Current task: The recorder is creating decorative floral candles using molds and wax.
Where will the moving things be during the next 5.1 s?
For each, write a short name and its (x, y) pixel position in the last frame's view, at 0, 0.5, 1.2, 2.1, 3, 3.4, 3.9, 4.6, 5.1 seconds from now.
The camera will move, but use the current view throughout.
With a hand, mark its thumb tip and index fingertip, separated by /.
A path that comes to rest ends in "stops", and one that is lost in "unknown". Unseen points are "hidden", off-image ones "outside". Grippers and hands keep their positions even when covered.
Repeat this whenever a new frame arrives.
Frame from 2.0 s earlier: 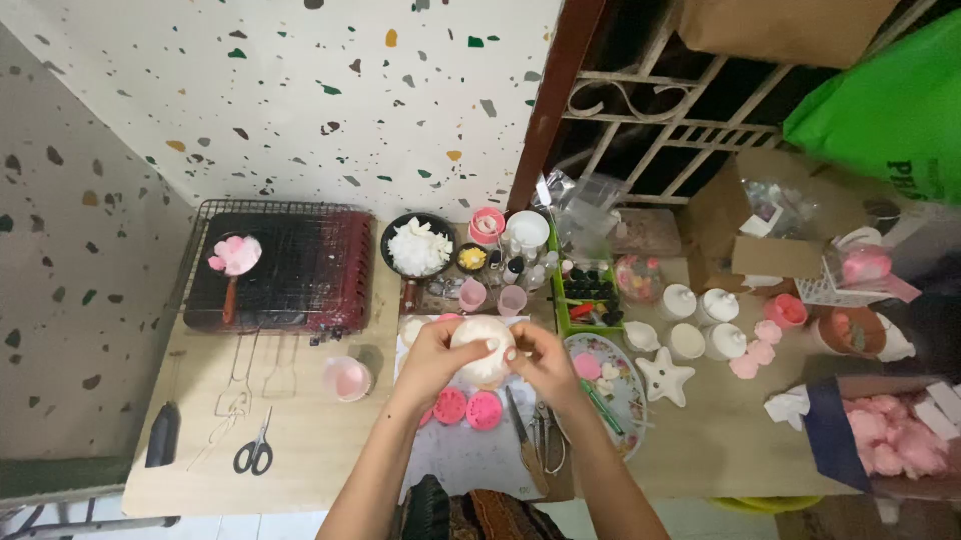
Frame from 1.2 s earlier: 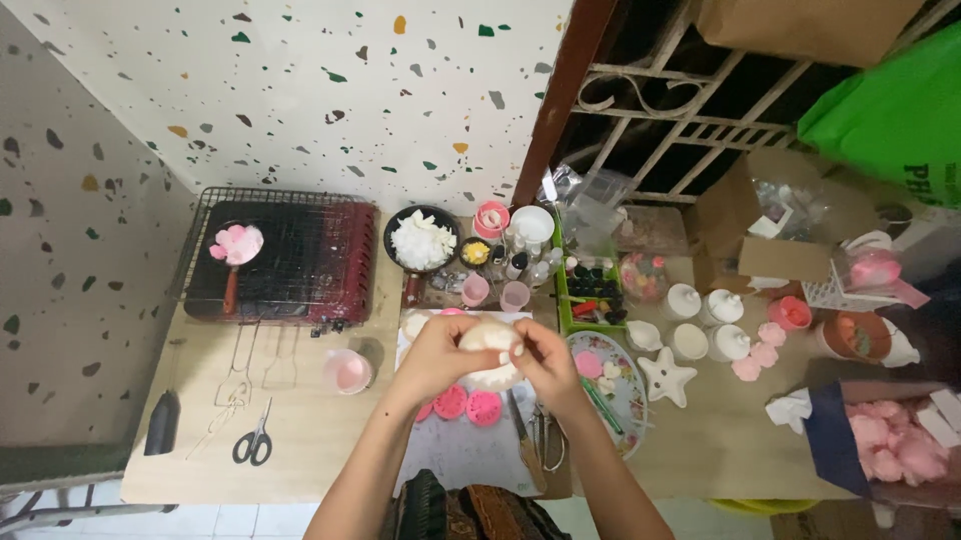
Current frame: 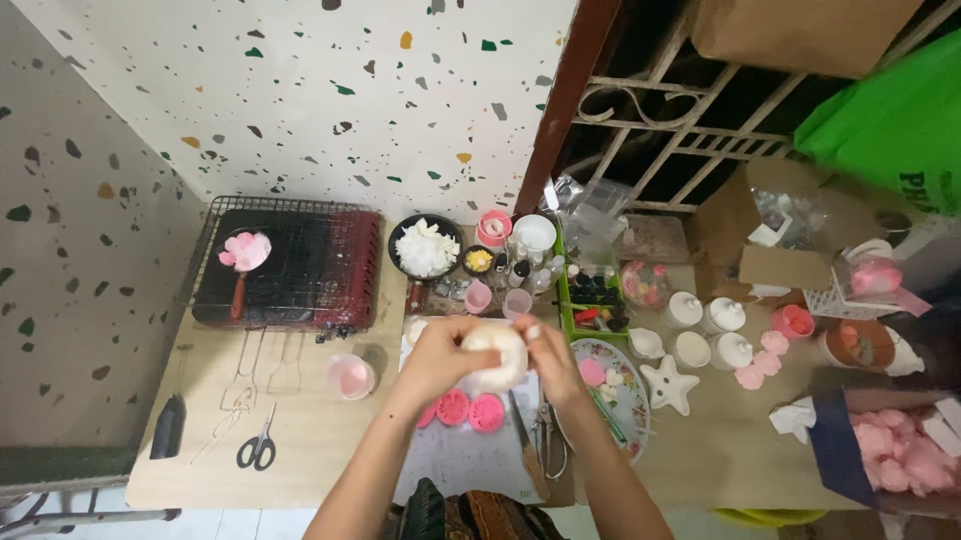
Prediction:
translucent peach silicone flower mold: (494, 355) (490, 349) (490, 344) (485, 350) (487, 349) (494, 335) (499, 341) (488, 361) (483, 365)
left hand: (497, 361)/(497, 339) (501, 358)/(498, 336) (498, 344)/(496, 329) (488, 347)/(496, 334) (486, 348)/(495, 335) (485, 332)/(489, 324) (474, 325)/(485, 333) (463, 329)/(480, 338) (459, 343)/(477, 343)
right hand: (531, 328)/(508, 341) (512, 339)/(515, 349) (518, 337)/(505, 334) (520, 345)/(502, 340) (511, 369)/(500, 353) (506, 359)/(518, 327) (482, 368)/(526, 319) (475, 379)/(513, 331) (475, 381)/(507, 335)

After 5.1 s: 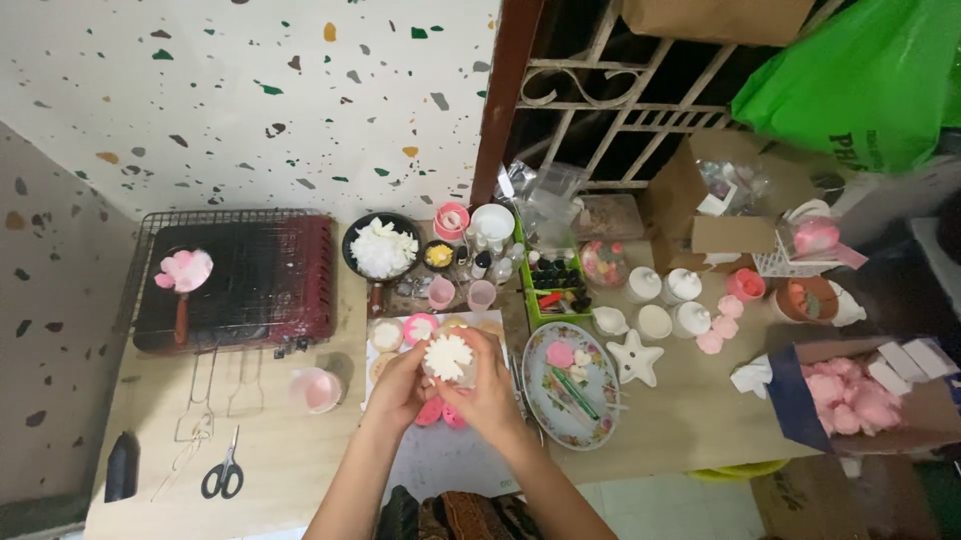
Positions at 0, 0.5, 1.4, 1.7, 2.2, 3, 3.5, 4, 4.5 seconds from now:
translucent peach silicone flower mold: (447, 361) (447, 356) (487, 365) (498, 368) (493, 363) (403, 381) (425, 369) stops
white wax daisy with yellow center: (447, 357) (507, 318) (558, 335) (581, 340) (595, 321) (583, 362) (595, 361) stops
translucent peach silicone flower mold: hidden hidden (452, 331) (452, 331) (452, 331) (452, 331) (452, 331) (451, 342) (484, 337)
yellow wax daisy with white center: hidden hidden (452, 331) (452, 331) (452, 331) (452, 331) (452, 331) (449, 342) (485, 338)
left hand: (422, 341)/(441, 340) (418, 345)/(433, 345) (455, 355)/(471, 356) (459, 359)/(480, 357) (455, 361)/(467, 355) (391, 379)/(388, 372) (410, 374)/(416, 360) (403, 383)/(397, 373) (426, 377)/(422, 379)
right hand: (440, 379)/(466, 328) (541, 319)/(503, 307) (582, 338)/(558, 334) (604, 345)/(578, 343) (613, 321)/(605, 321) (593, 360)/(598, 349) (451, 347)/(468, 320) (455, 348)/(462, 330) (500, 350)/(498, 340)

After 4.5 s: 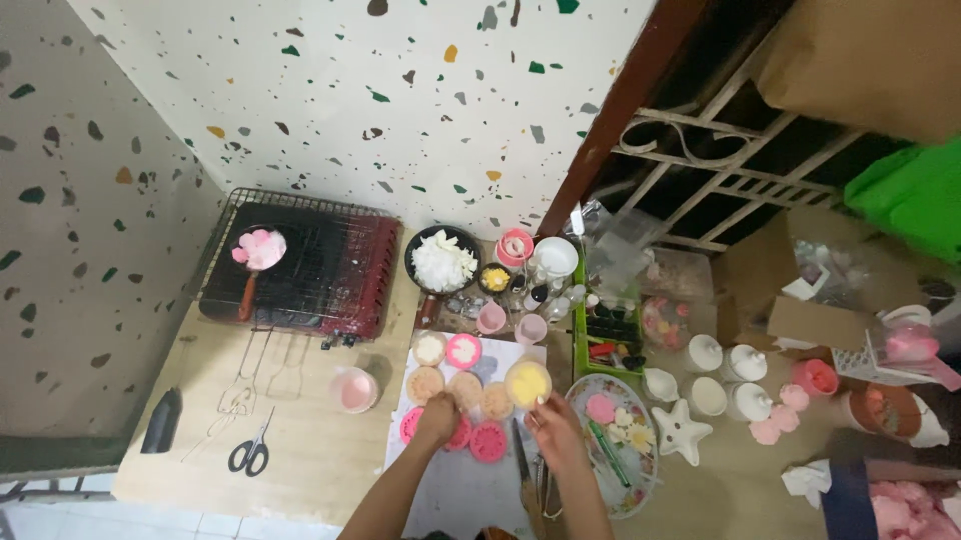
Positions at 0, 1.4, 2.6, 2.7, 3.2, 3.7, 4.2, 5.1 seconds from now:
translucent peach silicone flower mold: (527, 382) (507, 392) (516, 425) (516, 418) (516, 431) (531, 406) stops
yellow wax daisy with white center: (527, 384) (508, 394) (516, 427) (516, 420) (516, 431) (531, 406) stops
left hand: (457, 404)/(453, 404) (513, 397)/(519, 380) (519, 442)/(526, 415) (520, 428)/(527, 406) (524, 440)/(530, 417) (534, 427)/(540, 405) (544, 430)/(548, 407) (543, 423)/(543, 402)
right hand: (541, 401)/(541, 388) (536, 415)/(522, 396) (559, 408)/(543, 414) (564, 393)/(539, 395) (547, 408)/(542, 417) (566, 406)/(553, 400) (561, 420)/(568, 424) (553, 408)/(559, 404)

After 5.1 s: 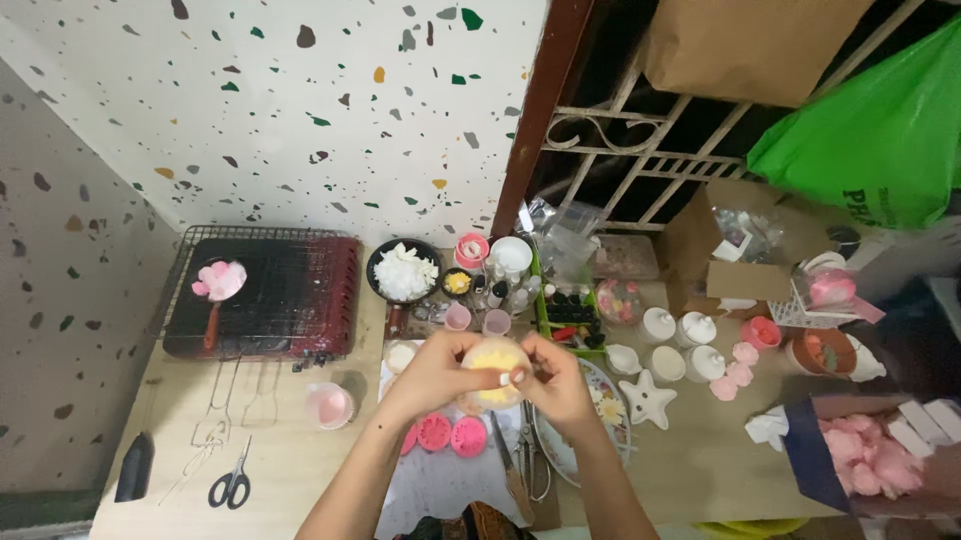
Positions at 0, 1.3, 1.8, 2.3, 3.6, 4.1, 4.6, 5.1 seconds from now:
translucent peach silicone flower mold: (494, 375) (483, 373) (476, 371) (486, 356) (504, 354) (507, 358) (503, 368) (502, 378)
yellow wax daisy with white center: (494, 375) (483, 371) (476, 371) (486, 358) (503, 354) (507, 360) (508, 368) (508, 381)
left hand: (503, 381)/(503, 367) (487, 383)/(490, 365) (479, 384)/(491, 360) (490, 363)/(489, 352) (483, 334)/(494, 328) (482, 338)/(492, 328) (488, 343)/(477, 307) (479, 350)/(492, 336)
right hand: (511, 370)/(518, 368) (505, 372)/(506, 372) (503, 372)/(492, 371) (508, 367)/(504, 357) (490, 384)/(540, 340) (492, 386)/(543, 328) (490, 403)/(538, 327) (496, 414)/(545, 340)

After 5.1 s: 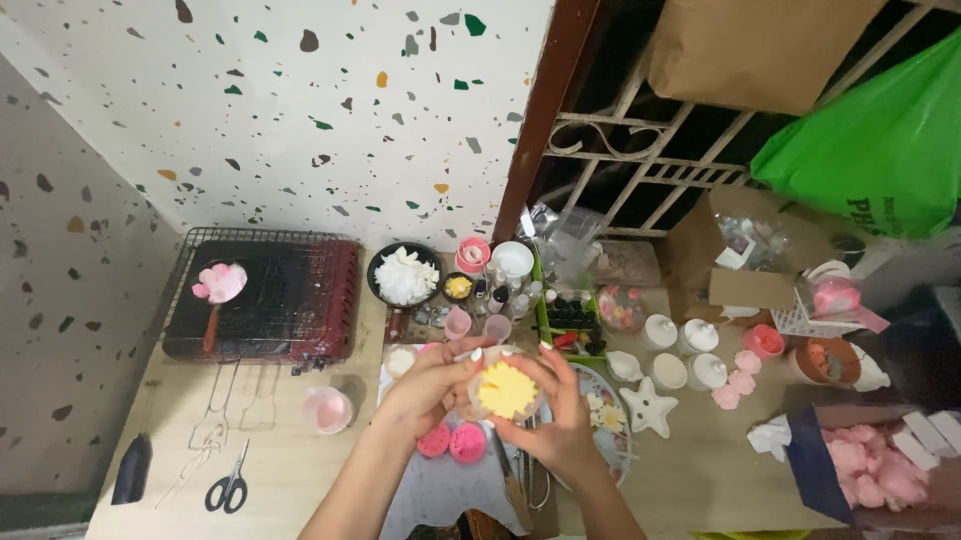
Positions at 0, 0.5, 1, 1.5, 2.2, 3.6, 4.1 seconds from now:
translucent peach silicone flower mold: (500, 386) (499, 382) (495, 375) (454, 368) (468, 375) (458, 397) (466, 394)
yellow wax daisy with white center: (506, 388) (513, 393) (574, 343) (575, 355) (589, 369) (584, 382) (589, 352)
left hand: (477, 357)/(491, 342) (484, 368)/(487, 342) (477, 362)/(479, 348) (429, 360)/(440, 360) (446, 364)/(453, 359) (432, 393)/(439, 380) (437, 391)/(446, 378)
right hand: (494, 422)/(544, 348) (495, 424)/(530, 350) (609, 347)/(567, 320) (610, 356)/(561, 336) (621, 364)/(578, 343) (599, 389)/(598, 383) (606, 368)/(604, 350)

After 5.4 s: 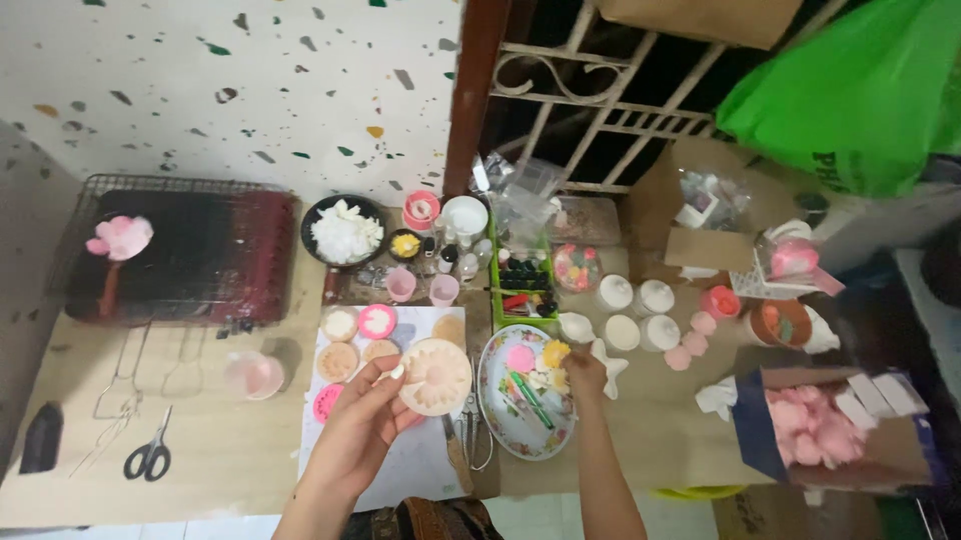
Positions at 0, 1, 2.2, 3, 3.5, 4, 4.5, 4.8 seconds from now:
translucent peach silicone flower mold: (434, 376) (381, 371) (410, 323) hidden hidden hidden hidden hidden
peach silicone mold filled with white wax: (339, 324) (339, 324) (314, 313) (276, 325) (345, 352) (400, 333) (375, 364) (377, 369)
left hand: (394, 374)/(405, 362) (356, 377)/(350, 370) (301, 413)/(312, 417) (329, 329)/(336, 320) (389, 356)/(403, 337) (331, 295)/(354, 324) (410, 367)/(419, 342) (412, 374)/(421, 350)
right hand: (565, 359)/(565, 357) (463, 367)/(455, 363) (343, 342)/(346, 313) (352, 328)/(351, 315) (417, 360)/(420, 366) (441, 355)/(437, 362) (425, 381)/(431, 373) (436, 379)/(428, 368)

